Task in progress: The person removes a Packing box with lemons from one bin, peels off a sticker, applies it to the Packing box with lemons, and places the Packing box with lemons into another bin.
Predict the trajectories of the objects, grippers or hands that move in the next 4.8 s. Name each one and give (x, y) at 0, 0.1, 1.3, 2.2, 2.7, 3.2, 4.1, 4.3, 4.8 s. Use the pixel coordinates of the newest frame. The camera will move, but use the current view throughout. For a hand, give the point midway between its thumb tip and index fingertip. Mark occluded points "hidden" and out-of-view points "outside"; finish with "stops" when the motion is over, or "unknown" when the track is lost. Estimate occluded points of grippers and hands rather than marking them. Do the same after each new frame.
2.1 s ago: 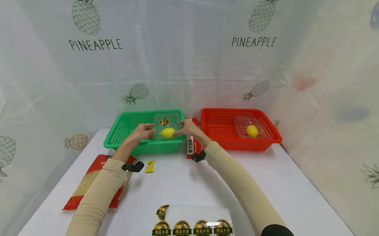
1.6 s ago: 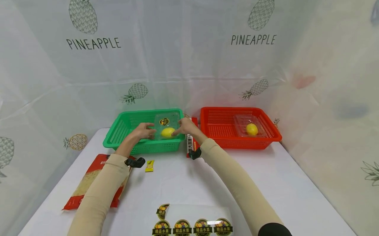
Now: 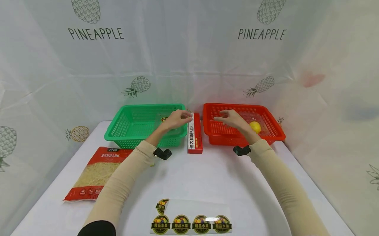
clear plastic box with a lemon: (254, 124) (254, 124) (252, 124) (240, 126) (239, 125) (238, 125) (241, 118) stops
left hand: (193, 118) (200, 118) (233, 128) (233, 126) (232, 127) (233, 129) (233, 114) (232, 113) (229, 113)
right hand: (219, 116) (227, 117) (260, 124) (249, 128) (248, 126) (249, 126) (252, 115) (252, 114) (253, 112)

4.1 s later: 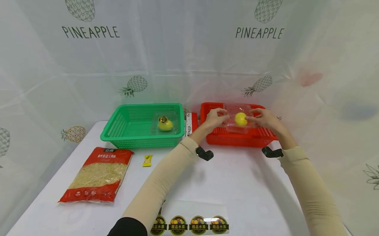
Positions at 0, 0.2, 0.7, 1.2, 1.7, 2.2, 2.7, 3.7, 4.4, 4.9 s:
clear plastic box with a lemon: (239, 118) (238, 118) (237, 118) (232, 123) (223, 131) (211, 142) (208, 153) (199, 160) (195, 161) (194, 160)
left hand: (230, 114) (230, 113) (226, 112) (218, 117) (205, 124) (192, 134) (189, 140) (177, 145) (175, 148) (176, 149)
right hand: (250, 115) (250, 114) (251, 112) (252, 109) (241, 118) (229, 134) (224, 141) (217, 149) (212, 152) (211, 150)

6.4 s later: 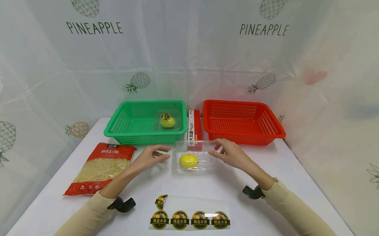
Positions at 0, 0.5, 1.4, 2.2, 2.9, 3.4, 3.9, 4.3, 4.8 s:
round black and gold sticker: (161, 201) (161, 201) (161, 204) (162, 205) (164, 204) (165, 203) (169, 193) (176, 176) (187, 157)
left hand: (170, 156) (164, 179) (166, 200) (166, 204) (165, 204) (165, 205) (167, 192) (171, 177) (183, 157)
right hand: (210, 151) (189, 177) (169, 207) (169, 208) (173, 211) (174, 210) (178, 201) (184, 180) (193, 158)

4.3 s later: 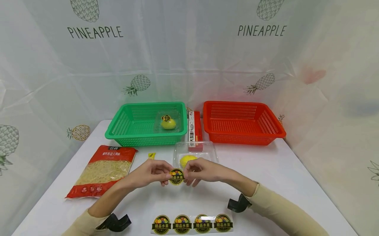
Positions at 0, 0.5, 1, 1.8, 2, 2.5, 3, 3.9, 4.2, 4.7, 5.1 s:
round black and gold sticker: (176, 176) (188, 157) (194, 149) (196, 146) (196, 147) (196, 149) stops
left hand: (172, 178) (183, 158) (189, 149) (192, 144) (193, 146) (193, 147) (193, 148) (192, 149) (192, 149) stops
right hand: (185, 180) (193, 158) (199, 151) (202, 147) (202, 147) (202, 149) (200, 150) (200, 149) (200, 149) (199, 151) (199, 152)

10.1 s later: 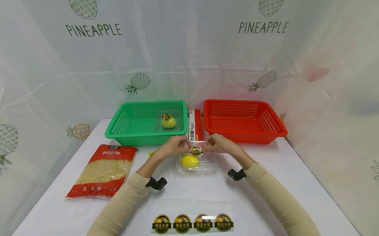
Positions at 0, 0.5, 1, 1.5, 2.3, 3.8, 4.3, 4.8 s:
clear plastic box with a lemon: (197, 157) (197, 157) (197, 157) (195, 158) (194, 160) (179, 135) (169, 129) (161, 120)
round black and gold sticker: (197, 151) (196, 149) (196, 149) (195, 150) (195, 150) (178, 128) (168, 121) (159, 112)
left hand: (191, 151) (186, 148) (178, 143) (178, 146) (176, 145) (158, 125) (146, 121) (138, 117)
right hand: (205, 152) (209, 153) (217, 156) (216, 160) (217, 160) (202, 129) (193, 119) (181, 115)

